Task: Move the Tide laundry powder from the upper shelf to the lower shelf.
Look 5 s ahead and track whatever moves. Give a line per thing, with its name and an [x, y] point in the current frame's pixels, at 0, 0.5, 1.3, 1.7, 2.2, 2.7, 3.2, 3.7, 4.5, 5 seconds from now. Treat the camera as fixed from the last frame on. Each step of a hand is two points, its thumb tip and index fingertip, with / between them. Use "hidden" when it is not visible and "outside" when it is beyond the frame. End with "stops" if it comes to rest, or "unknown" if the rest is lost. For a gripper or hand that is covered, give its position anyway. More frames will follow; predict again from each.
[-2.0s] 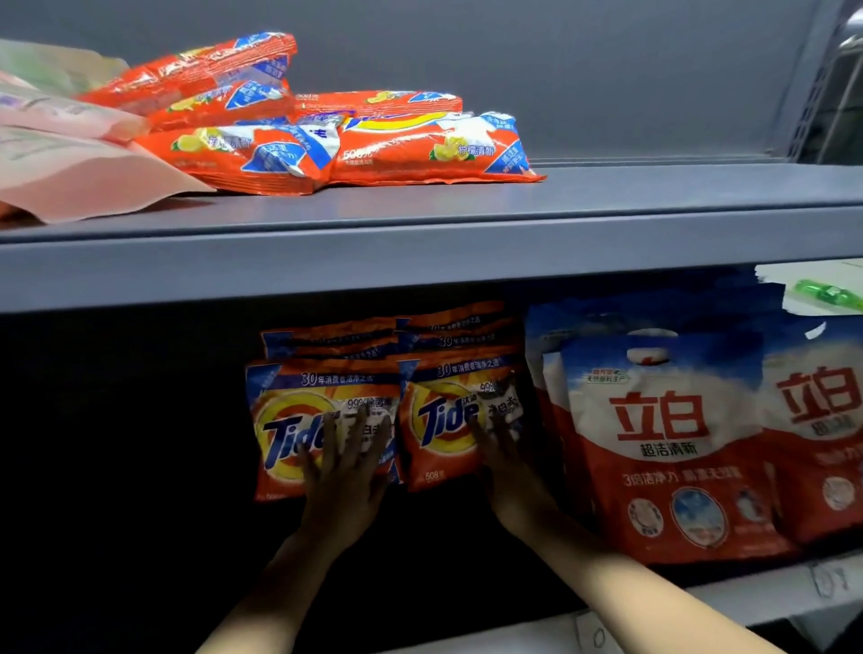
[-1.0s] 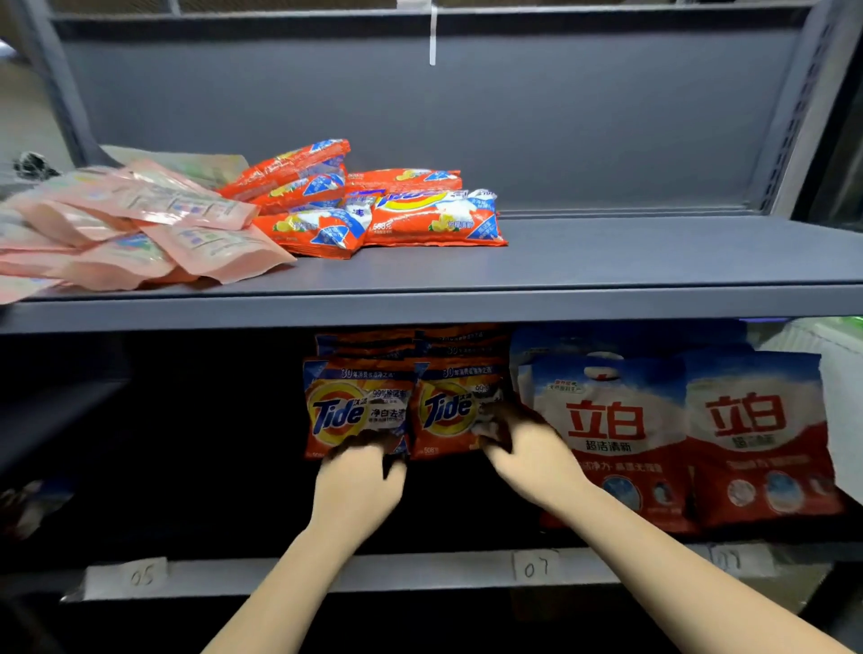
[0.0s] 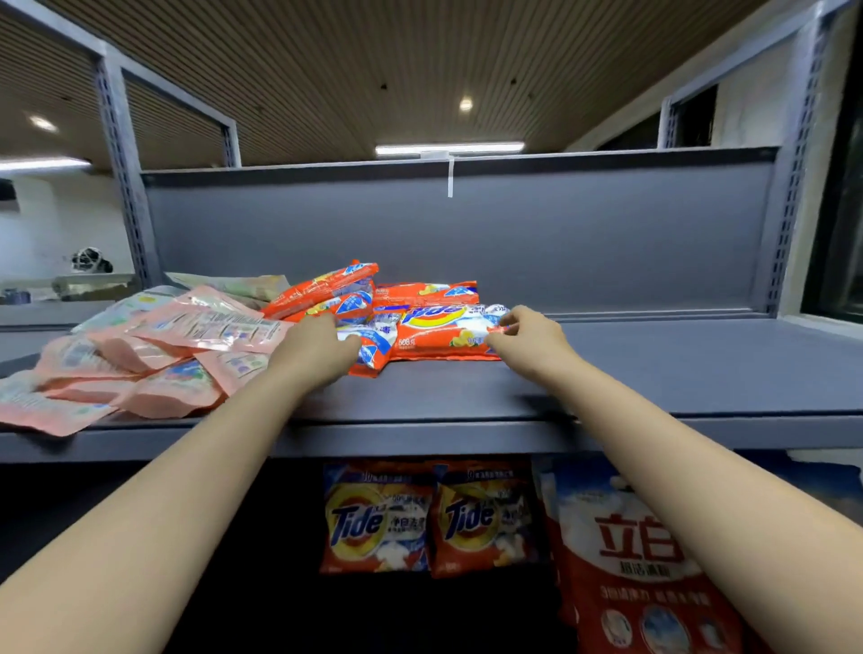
orange Tide powder bag: [445, 333] [457, 336] [514, 318] [515, 316] [535, 316] [533, 316] [538, 305] [537, 306] [610, 448] [536, 585]
orange Tide powder bag: [353, 347] [359, 350] [394, 342] [386, 345] [394, 360] [410, 355] [428, 355] [414, 334] [343, 486] [348, 596]
left hand: [350, 336]/[339, 331] [356, 326]/[315, 325] [394, 358]/[367, 343] [366, 360]/[343, 335] [345, 334]/[338, 348] [364, 354]/[345, 343] [395, 320]/[388, 330] [346, 293]/[329, 296] [224, 478]/[221, 464] [263, 584]/[258, 568]
right hand: [486, 333]/[497, 321] [475, 336]/[494, 332] [533, 340]/[534, 315] [529, 354]/[530, 325] [560, 341]/[557, 317] [555, 306]/[553, 313] [546, 317]/[550, 315] [567, 297]/[555, 309] [736, 416]/[711, 431] [604, 545]/[594, 573]

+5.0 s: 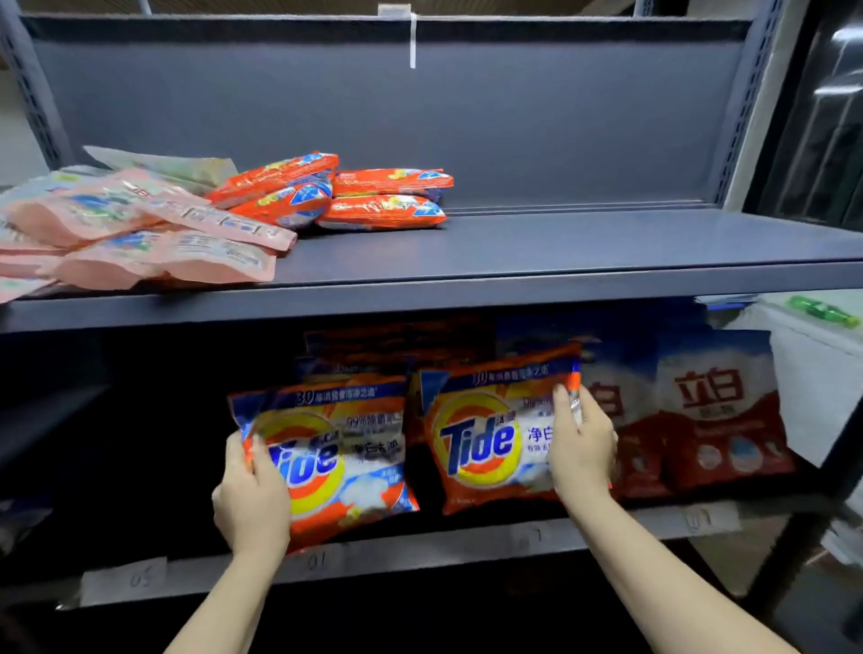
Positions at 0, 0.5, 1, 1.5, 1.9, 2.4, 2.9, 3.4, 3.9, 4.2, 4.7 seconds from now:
orange Tide powder bag: [502, 432] [453, 413] [447, 418] [452, 414] [452, 416] stops
orange Tide powder bag: [330, 458] [345, 438] [354, 432] stops
orange Tide powder bag: [272, 178] [272, 178] [272, 178] [272, 178] [272, 178] [272, 178] [272, 178] [272, 178] [290, 172] [291, 170] [339, 163]
orange Tide powder bag: [391, 182] [391, 182] [391, 182] [391, 182] [391, 182] [391, 182] [391, 182] [391, 182] [384, 181] [388, 183] [426, 172]
left hand: [248, 444]/[241, 435] [294, 404]/[289, 407] [327, 406]/[296, 409] [405, 436]/[396, 408] [414, 427]/[400, 395] [395, 424]/[387, 423] [375, 287]/[360, 319] [268, 144]/[265, 149] [280, 181]/[276, 170] [281, 177]/[280, 175] [358, 167]/[342, 166]
right hand: [562, 391]/[552, 414] [489, 374]/[489, 373] [467, 388]/[489, 351] [442, 436]/[446, 397] [445, 435]/[448, 398] [459, 431]/[454, 397] [445, 310]/[444, 322] [399, 171]/[400, 176] [424, 193]/[424, 156] [424, 185]/[430, 165] [415, 169]/[417, 159]

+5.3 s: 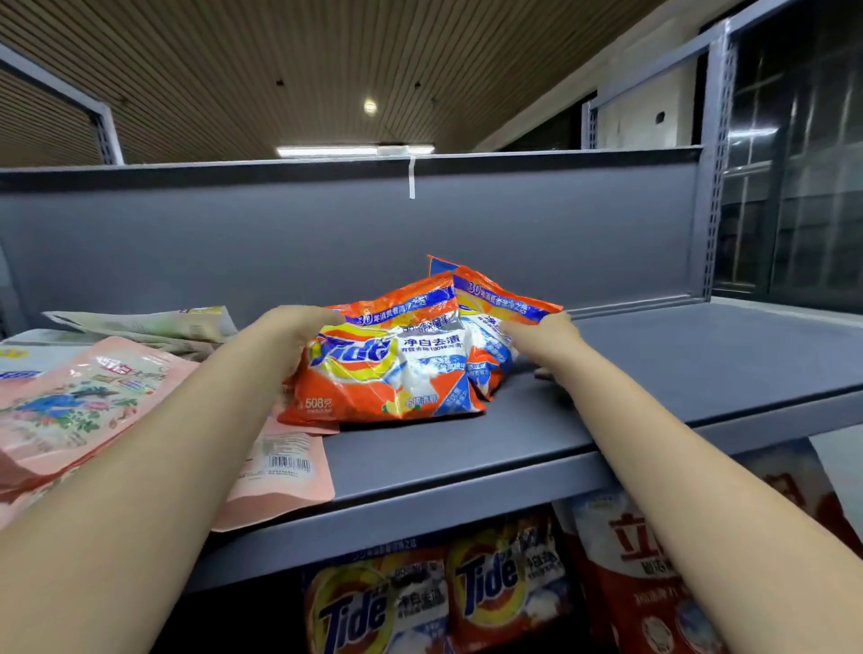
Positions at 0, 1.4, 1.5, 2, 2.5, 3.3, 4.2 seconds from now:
orange Tide powder bag: [384, 357] [391, 485] [395, 549] outside [370, 644] [370, 646] [376, 617]
orange Tide powder bag: [492, 317] [669, 439] [659, 497] [583, 628] [515, 600] [516, 603] [513, 592]
left hand: [351, 325]/[324, 338] [278, 497]/[266, 474] [282, 570]/[274, 540] outside [304, 612]/[300, 610] outside/[442, 632] [487, 641]/[470, 629]
right hand: [500, 323]/[528, 327] [801, 351]/[795, 350] [777, 405]/[772, 403] [661, 570]/[659, 574] [570, 544]/[571, 528] outside/[502, 597] [552, 647]/[538, 603]

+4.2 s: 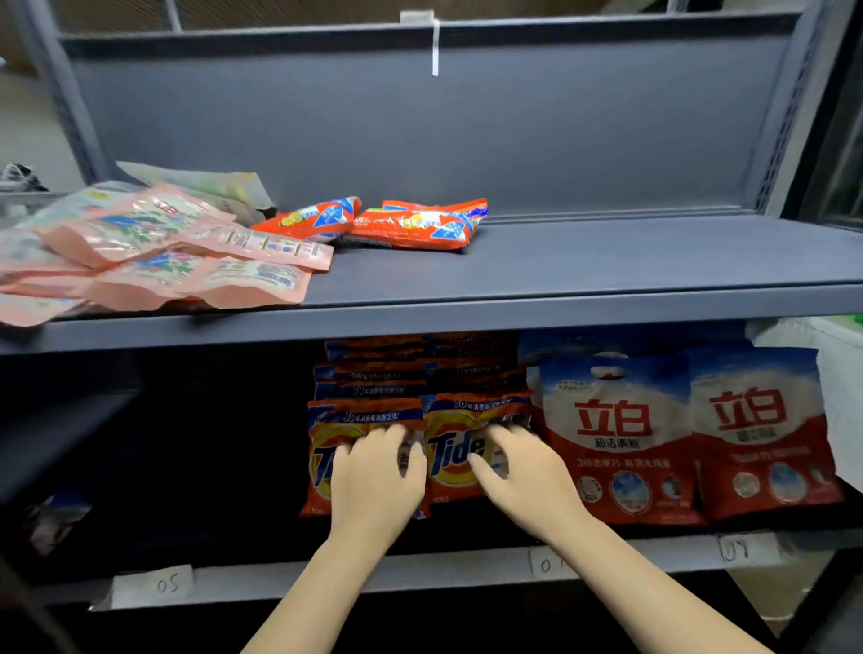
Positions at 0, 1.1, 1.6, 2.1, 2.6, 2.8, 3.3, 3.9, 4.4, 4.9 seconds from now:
orange Tide powder bag: [307, 220] [305, 212] [320, 221] [365, 238] [376, 223] [371, 204] [373, 192] [314, 93] [337, 232] [365, 456]
orange Tide powder bag: [414, 227] [415, 227] [423, 228] [478, 239] [493, 214] [501, 184] [519, 188] [560, 144] [597, 220] [540, 430]
left hand: [416, 432]/[410, 428] [332, 203]/[317, 204] [353, 221]/[342, 206] [360, 214]/[348, 231] [334, 196]/[326, 197] [337, 175]/[327, 178] [322, 142]/[330, 144] [230, 29]/[236, 30] [211, 176]/[219, 178] [298, 432]/[291, 439]
right hand: [470, 451]/[472, 426] [429, 218]/[451, 202] [448, 238]/[443, 213] [489, 217]/[542, 215] [507, 180]/[512, 180] [505, 147]/[512, 149] [551, 158]/[541, 159] [607, 117]/[610, 107] [668, 205]/[686, 201] [592, 406]/[592, 411]

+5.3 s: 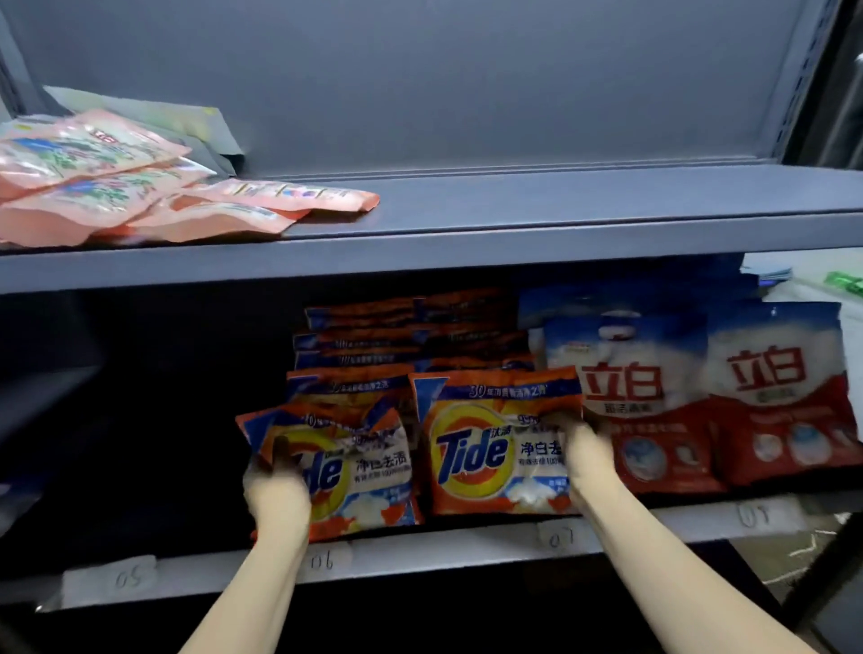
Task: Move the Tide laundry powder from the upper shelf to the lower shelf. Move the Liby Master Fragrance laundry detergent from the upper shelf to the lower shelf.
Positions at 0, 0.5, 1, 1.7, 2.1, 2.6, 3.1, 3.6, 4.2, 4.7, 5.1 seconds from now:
orange Tide powder bag: [499, 442] [473, 444] [474, 442] [481, 445] [481, 440] [480, 441] stops
left hand: [278, 445]/[279, 443] [324, 430]/[268, 394] [383, 416]/[390, 415] [410, 503]/[387, 465] [426, 499]/[395, 450] [414, 508]/[397, 455] [376, 519]/[405, 457] [403, 534]/[406, 457] [409, 548]/[401, 469] [377, 442]/[372, 439] [136, 233]/[158, 281]
right hand: [539, 416]/[552, 411] [490, 412]/[533, 371] [446, 493]/[451, 441] [475, 487]/[465, 445] [475, 477]/[460, 429] [496, 538]/[466, 451] [526, 522]/[485, 458] [485, 481]/[519, 387] [505, 503]/[476, 447] [465, 450]/[457, 409] [328, 281]/[322, 275]

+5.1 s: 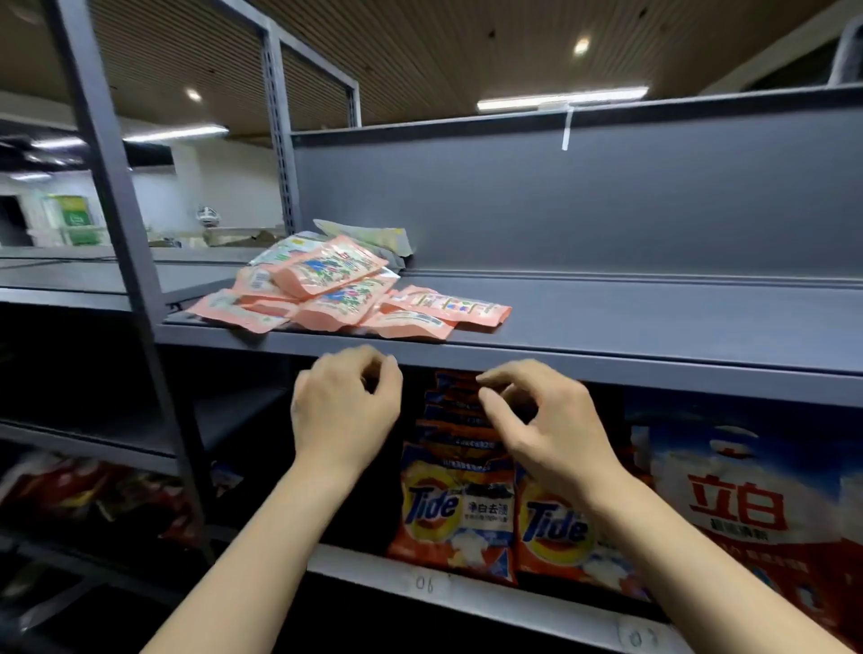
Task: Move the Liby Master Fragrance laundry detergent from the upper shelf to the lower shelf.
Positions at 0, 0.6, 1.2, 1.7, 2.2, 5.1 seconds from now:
pink Liby detergent pouch: [328, 267] [334, 269] [341, 267] [301, 221] [314, 359] [401, 375]
pink Liby detergent pouch: [452, 306] [428, 302] [456, 293] [508, 243] [437, 378] [388, 403]
left hand: [390, 352]/[390, 373] [311, 257]/[303, 267] [310, 253]/[311, 252] [275, 228]/[251, 243] [276, 356]/[273, 358] [373, 413]/[369, 405]
right hand: [480, 392]/[475, 384] [454, 321]/[446, 303] [481, 295]/[480, 297] [526, 268]/[531, 267] [456, 400]/[459, 395] [390, 417]/[405, 412]

